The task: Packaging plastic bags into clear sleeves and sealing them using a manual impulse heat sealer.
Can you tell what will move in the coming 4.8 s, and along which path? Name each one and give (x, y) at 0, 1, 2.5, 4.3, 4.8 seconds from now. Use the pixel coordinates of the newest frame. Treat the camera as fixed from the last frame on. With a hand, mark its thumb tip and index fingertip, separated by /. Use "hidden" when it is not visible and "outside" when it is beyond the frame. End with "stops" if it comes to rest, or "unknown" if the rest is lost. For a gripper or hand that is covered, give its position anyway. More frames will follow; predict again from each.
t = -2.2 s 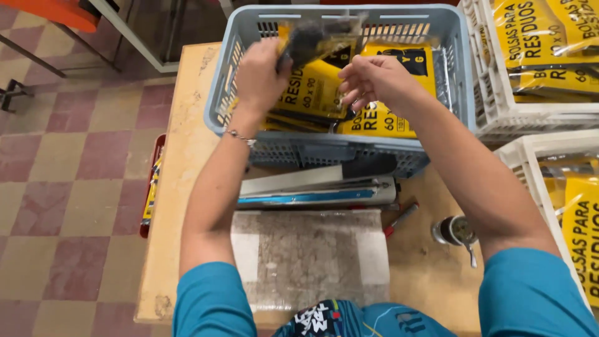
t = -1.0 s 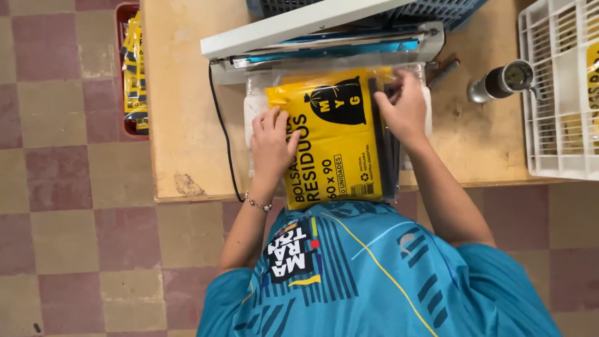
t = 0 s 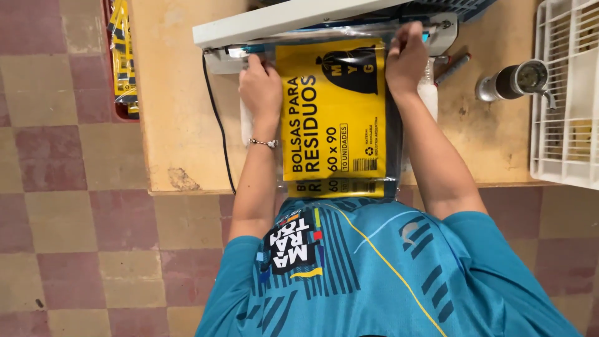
heat sealer lever with black handle: (323, 7) (341, 22) (336, 38) outside outside
yellow trash bag pack in clear sleeve: (337, 110) (337, 108) (338, 108) (425, 109) hidden
left hand: (265, 67)/(263, 67) (265, 66)/(261, 62) (296, 84)/(281, 96) (351, 197)/(335, 184) (325, 121)/(324, 124)
right hand: (400, 43)/(402, 37) outside/(358, 2) (331, 22)/(356, 21) (516, 140)/(530, 129) unknown

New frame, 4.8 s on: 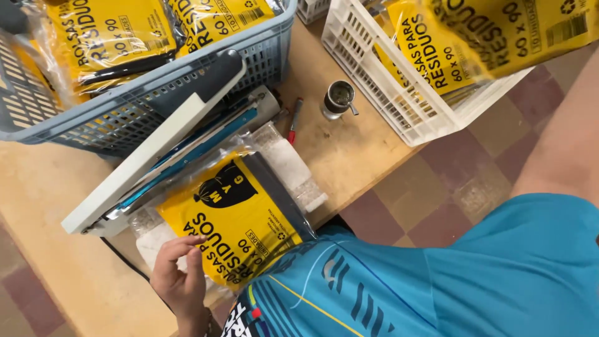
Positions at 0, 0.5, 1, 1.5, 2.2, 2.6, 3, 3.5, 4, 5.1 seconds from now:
heat sealer lever with black handle: (161, 140) (161, 140) (161, 140) (161, 140) (161, 140) (182, 144) (185, 151) (188, 154) (186, 153) (158, 147)
yellow trash bag pack in clear sleeve: (234, 215) (234, 215) (239, 218) (232, 215) (228, 201) (226, 203) (224, 206) stops
left hand: (195, 247)/(197, 248) (194, 242)/(181, 243) (198, 225)/(166, 227) (185, 220)/(150, 225) (156, 208)/(158, 215) (154, 207)/(160, 214) (164, 215)/(171, 221) (179, 212)/(177, 220) (188, 210)/(182, 225) (208, 229)/(210, 247)

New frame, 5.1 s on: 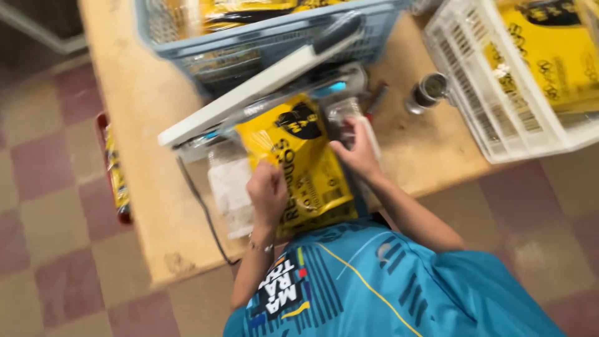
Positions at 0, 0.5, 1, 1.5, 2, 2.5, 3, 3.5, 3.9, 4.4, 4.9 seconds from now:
heat sealer lever with black handle: (264, 83) (264, 83) (264, 83) (264, 83) (264, 83) (264, 83) (272, 102) (271, 105) (279, 97) (278, 95) (268, 75)
yellow trash bag pack in clear sleeve: (298, 155) (421, 90) hidden hidden hidden hidden hidden hidden hidden hidden hidden
yellow trash bag pack in clear sleeve: (319, 218) (319, 218) (319, 218) (304, 174) (299, 159) (294, 159) (294, 162) (290, 166) stops
left hand: (279, 167)/(276, 183) (303, 199)/(289, 198) (266, 179)/(254, 173) (262, 170)/(241, 160) (242, 147)/(232, 149) (230, 140)/(225, 146) (230, 140)/(227, 146) (252, 11)/(254, 11) (251, 24)/(259, 5) (258, 11)/(270, 11) outside
right hand: (331, 140)/(345, 116) (537, 87)/(561, 62) outside (327, 116)/(336, 104) (320, 90)/(323, 89) (274, 84)/(286, 90) (269, 80)/(286, 85) (271, 85)/(284, 92) (265, 76)/(279, 90) (267, 78)/(279, 90) (277, 104)/(278, 100)

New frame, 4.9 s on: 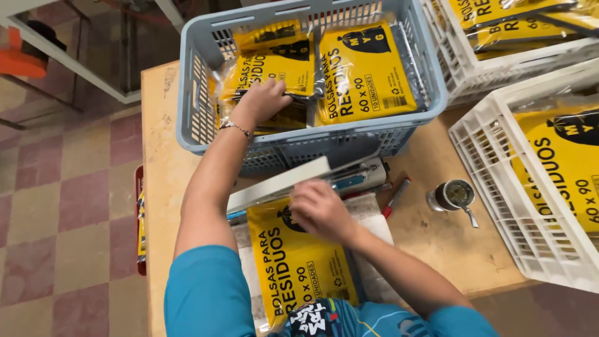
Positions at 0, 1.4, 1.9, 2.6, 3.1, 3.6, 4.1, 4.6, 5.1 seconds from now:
yellow trash bag pack in clear sleeve: (301, 260) hidden (567, 185) (567, 185) hidden hidden hidden hidden hidden
yellow trash bag pack in clear sleeve: (271, 70) (270, 76) (270, 74) (281, 280) (313, 280) (312, 279) (306, 260) (304, 248) (306, 249)
left hand: (281, 95)/(282, 100) (285, 113)/(274, 83) (269, 100)/(267, 94) outside/(285, 326) (309, 304)/(305, 294) (273, 264)/(255, 252) (244, 231)/(248, 235) (244, 217)/(245, 226) (245, 219)/(245, 229)

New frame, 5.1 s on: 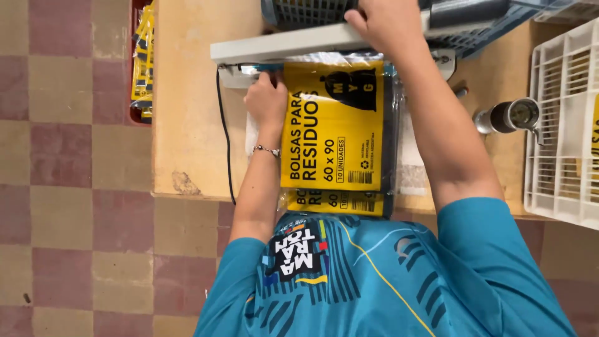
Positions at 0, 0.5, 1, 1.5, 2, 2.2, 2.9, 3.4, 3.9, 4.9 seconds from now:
heat sealer lever with black handle: (356, 34) (338, 57) (340, 60) (338, 59) (338, 57) (342, 53) (358, 34) stops
yellow trash bag pack in clear sleeve: (337, 124) (337, 131) (339, 130) (338, 130) (338, 132) (338, 130) (350, 140) hidden hidden hidden
yellow trash bag pack in clear sleeve: (337, 202) (337, 202) (337, 202) (337, 202) (337, 202) (337, 202) (337, 202) (337, 202) (337, 202) (338, 153)
left hand: (277, 74)/(273, 87) (281, 83)/(279, 94) (300, 103)/(289, 113) (303, 106)/(288, 114) (313, 105)/(292, 111) (310, 104)/(297, 114) (311, 175)/(297, 182) (343, 170)/(344, 171) (299, 138)/(291, 132) (295, 109)/(287, 107)
right hand: (352, 11)/(373, 22) (342, 38)/(360, 50) (344, 38)/(365, 53) (345, 36)/(366, 53) (349, 33)/(364, 48) (358, 27)/(362, 34) (399, 151)/(405, 140) unknown

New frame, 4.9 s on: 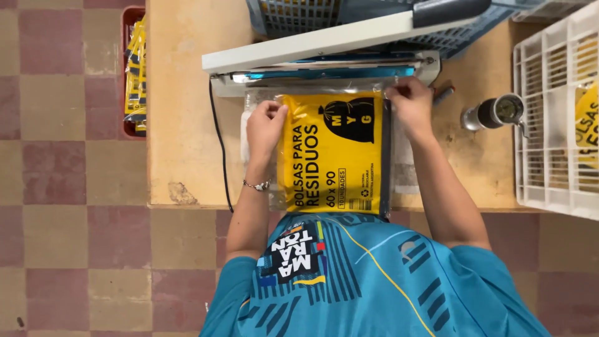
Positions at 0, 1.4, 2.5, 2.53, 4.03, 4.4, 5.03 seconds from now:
heat sealer lever with black handle: (346, 36) (329, 53) (326, 61) (326, 61) (352, 37) stops
yellow trash bag pack in clear sleeve: (333, 152) (329, 131) (330, 138) (330, 138) (448, 124) hidden hidden
yellow trash bag pack in clear sleeve: hidden (332, 174) (332, 174) (332, 174) (332, 174) (332, 174) (327, 149)
left hand: (289, 109)/(281, 108) (267, 81)/(266, 88) (301, 113)/(285, 116) (303, 114)/(286, 117) (350, 171)/(338, 177) (300, 132)/(298, 133) (285, 122)/(266, 114)
right hand: (387, 90)/(391, 84) (343, 30)/(360, 42) (345, 40)/(358, 53) (345, 40)/(358, 53) (566, 168)/(586, 174) unknown

